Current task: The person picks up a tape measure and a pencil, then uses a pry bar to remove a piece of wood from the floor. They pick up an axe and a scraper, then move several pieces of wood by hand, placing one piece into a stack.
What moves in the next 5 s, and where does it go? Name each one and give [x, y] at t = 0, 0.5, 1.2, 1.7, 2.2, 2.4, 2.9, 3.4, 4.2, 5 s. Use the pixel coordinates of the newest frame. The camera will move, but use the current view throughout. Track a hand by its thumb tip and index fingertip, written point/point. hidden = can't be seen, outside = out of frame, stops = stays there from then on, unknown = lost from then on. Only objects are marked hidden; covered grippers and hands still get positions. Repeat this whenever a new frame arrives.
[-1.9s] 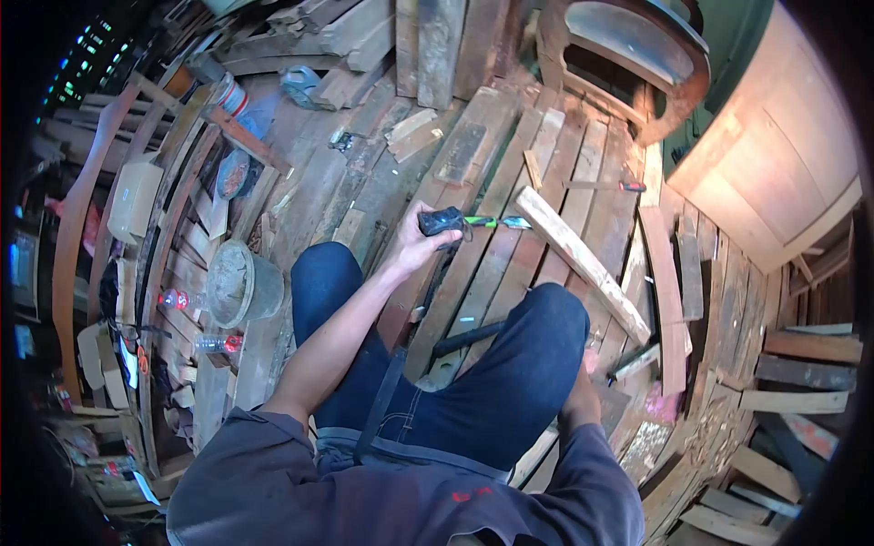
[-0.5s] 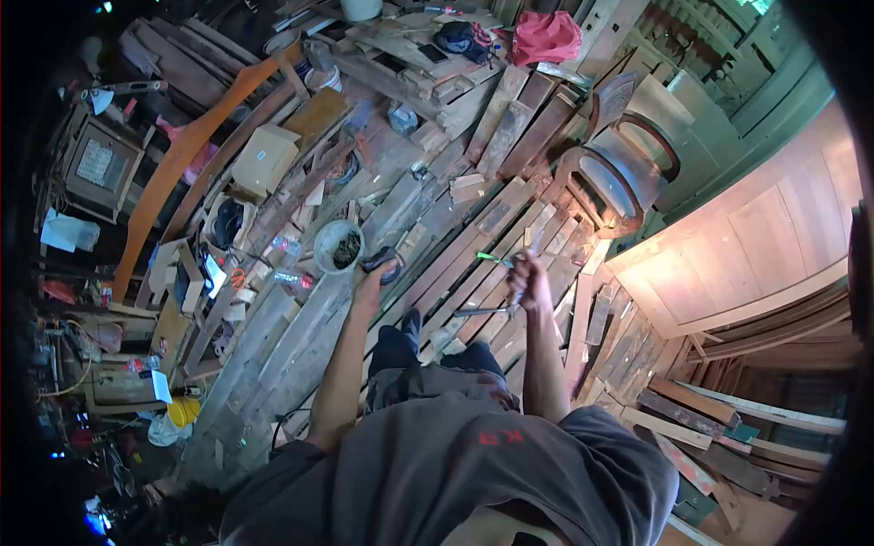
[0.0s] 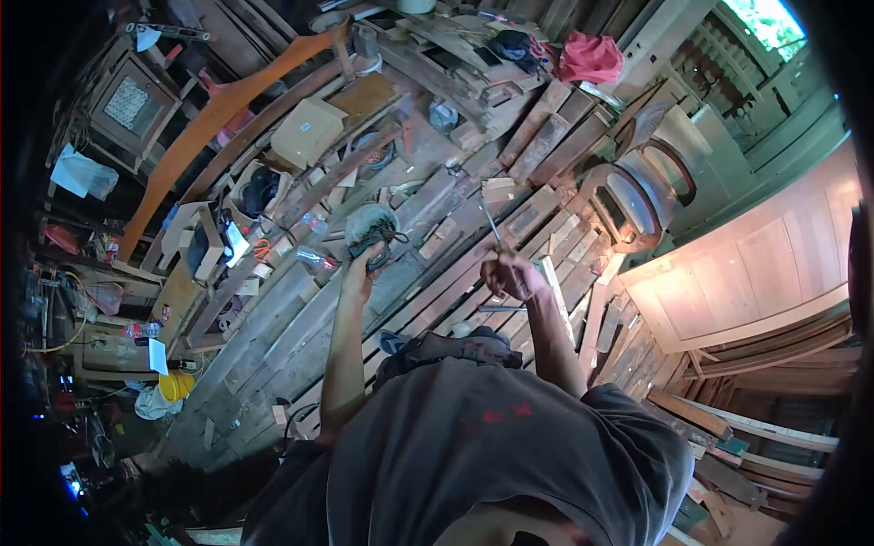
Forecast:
black tape measure: [370, 246] [257, 292] [241, 359] [245, 389] [238, 474] [255, 499] [247, 530] outside outside outside
thin chisel with wooden handle: [497, 239] [328, 258] [250, 286] [237, 335] [221, 466] [236, 502] [231, 528] outside outside hidden
left hand: [377, 246]/[375, 240] [245, 292]/[252, 283] [231, 361]/[235, 353] [234, 391]/[241, 388] [227, 478]/[232, 472] [247, 507]/[250, 500] [272, 542]/[270, 535] outside outside outside
right hand: [500, 256]/[486, 259] [331, 268]/[329, 268] [258, 290]/[267, 295] [244, 339]/[251, 337] [225, 467]/[230, 463] [242, 497]/[245, 493] [236, 529]/[241, 525] outside outside outside

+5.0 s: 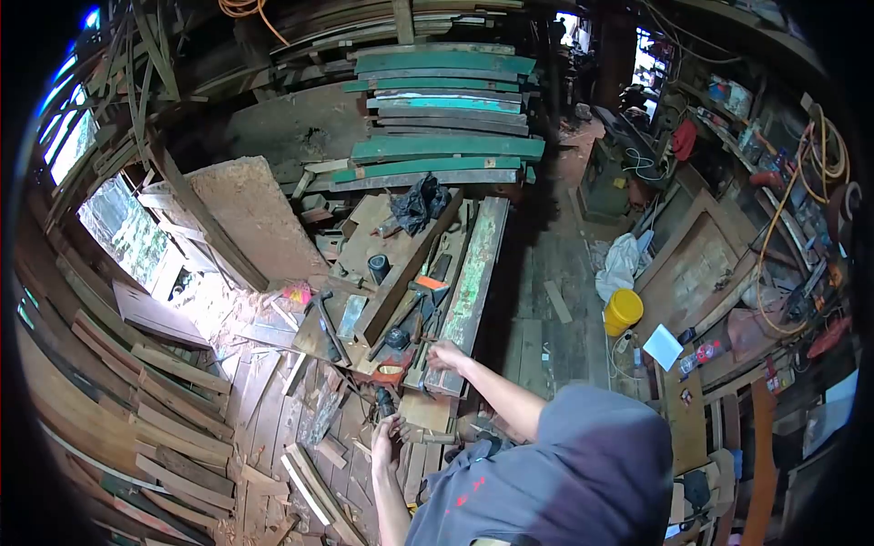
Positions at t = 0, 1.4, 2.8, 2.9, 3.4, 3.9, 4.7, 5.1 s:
left hand: [388, 419]/[397, 417] outside unknown
right hand: [430, 350]/[428, 354] [385, 539]/[390, 540] outside outside outside outside outside outside

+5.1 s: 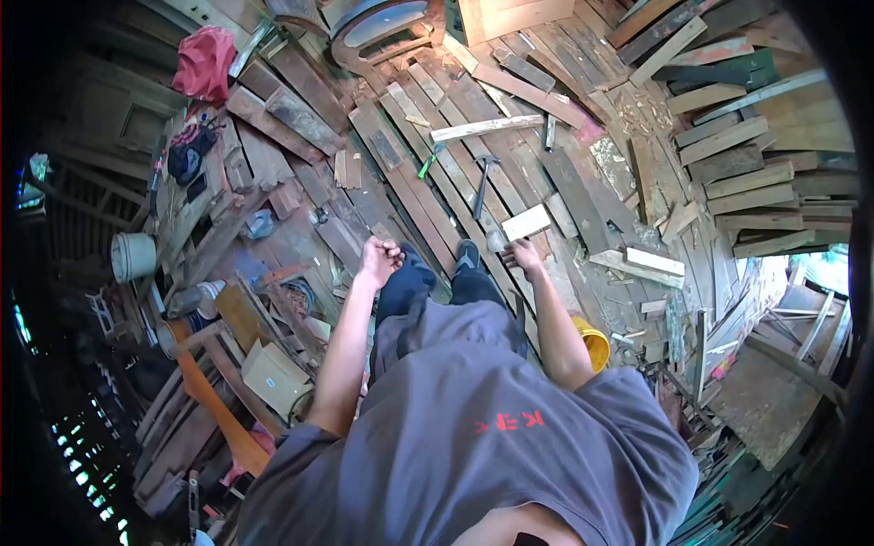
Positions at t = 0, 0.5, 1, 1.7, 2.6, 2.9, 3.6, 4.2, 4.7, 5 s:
dark ribbed steel pry bar: hidden hidden [441, 194] [443, 197] [462, 235] [478, 242] [593, 348] [536, 398] [521, 467] [534, 481]
left hand: [382, 239]/[386, 248] [427, 203]/[421, 208] [443, 204]/[440, 197] [442, 201]/[439, 196] [458, 237]/[452, 234] [473, 240]/[468, 232] [577, 319]/[562, 301] [512, 341]/[503, 317] [519, 429]/[508, 412] [535, 453]/[533, 436]
right hand: [508, 244]/[504, 248] [511, 294]/[504, 298] [489, 254]/[486, 254] [433, 246]/[430, 244] [466, 263]/[462, 262] [513, 292]/[506, 291] [610, 397]/[613, 370] [560, 473]/[540, 455] [507, 531]/[509, 513] [503, 515]/[529, 501]

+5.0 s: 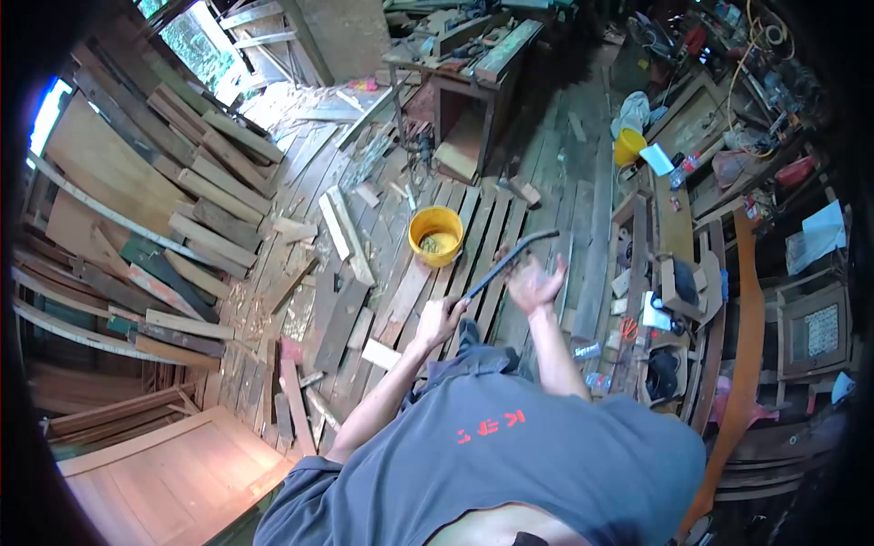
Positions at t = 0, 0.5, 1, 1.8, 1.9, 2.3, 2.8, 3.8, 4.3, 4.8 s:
dark ribbed steel pry bar: [500, 266] [536, 231] [530, 168] [547, 99] [553, 90] [552, 77] [538, 60] [479, 33] stops
left hand: [468, 302]/[460, 310] [511, 265]/[499, 265] [504, 205]/[493, 199] [525, 124]/[512, 130] [531, 112]/[520, 116] [536, 90]/[522, 102] [525, 73]/[517, 85] [474, 47]/[470, 52] [474, 55]/[469, 61] [472, 59]/[469, 60]
right hand: [561, 254]/[525, 245] [572, 211]/[556, 220] [574, 145]/[556, 163] [559, 105]/[552, 104] [562, 96]/[557, 95] [558, 84]/[554, 84] [544, 64]/[542, 66] [494, 44]/[492, 46] [510, 50]/[507, 51] [508, 46]/[505, 48]

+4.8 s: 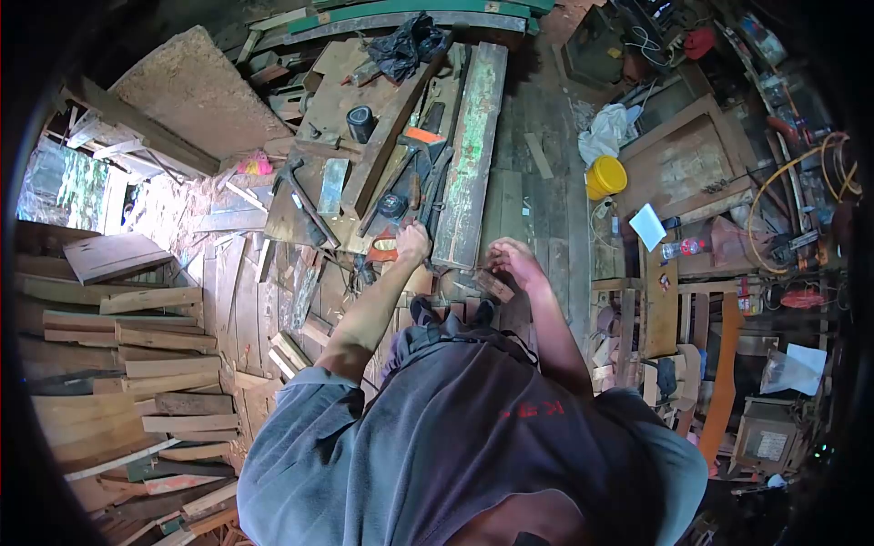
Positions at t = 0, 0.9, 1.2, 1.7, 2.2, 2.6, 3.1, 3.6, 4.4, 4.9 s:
left hand: [423, 235]/[416, 230] [417, 233]/[410, 231] [430, 212]/[434, 203] [428, 207]/[422, 203] [489, 256]/[485, 257] [543, 367]/[542, 366] [594, 422]/[586, 426] [600, 416]/[592, 416] [626, 426]/[618, 426] [640, 448]/[636, 450]
right hand: [498, 245]/[493, 247] [496, 257]/[490, 259] [502, 260]/[495, 262] [515, 271]/[508, 271] [543, 338]/[539, 339] [544, 404]/[535, 404] [548, 464]/[541, 459] [499, 444]/[497, 442] [523, 479]/[525, 471] [574, 512]/[574, 507]

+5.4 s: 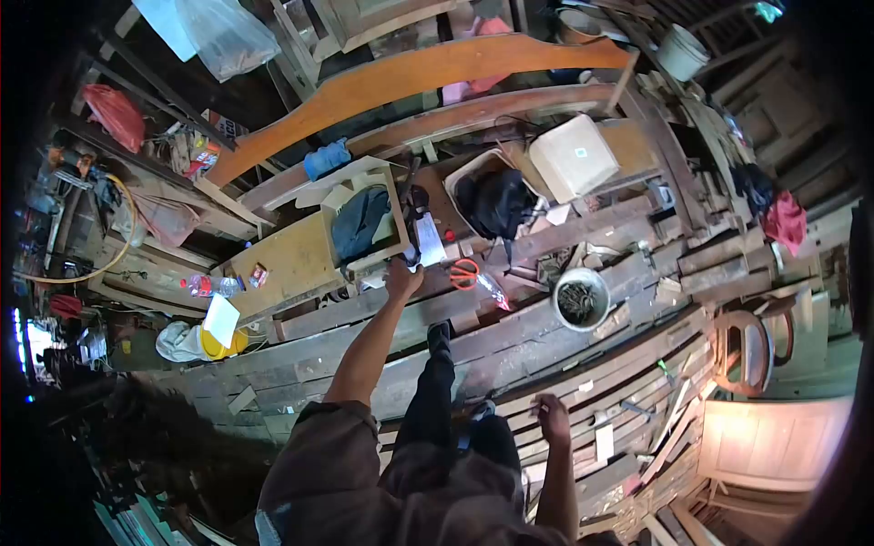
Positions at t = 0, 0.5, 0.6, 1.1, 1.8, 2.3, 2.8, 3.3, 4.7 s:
open cardboard box with dark cloth inside: [361, 218] [346, 230] [330, 240] [320, 250] [320, 250] [320, 250] [320, 250] [320, 250] hidden
axe with dark handle: [411, 188] [411, 188] [411, 188] [400, 183] [417, 199] [382, 195] [415, 241] [672, 431] [664, 497]
left hand: [418, 266]/[399, 260] [391, 252]/[384, 251] [378, 257]/[372, 257] [402, 215]/[388, 206] [411, 213]/[402, 205] [391, 206]/[385, 206] [429, 253]/[415, 259] [624, 435]/[622, 431] [680, 464]/[662, 465]
right hand: [538, 406]/[537, 398] [525, 391]/[519, 392] [527, 385]/[521, 387] [527, 385]/[517, 389] [516, 399]/[505, 404] [519, 398]/[511, 403] [537, 392]/[529, 395] [667, 431]/[685, 421] [612, 532]/[609, 534]

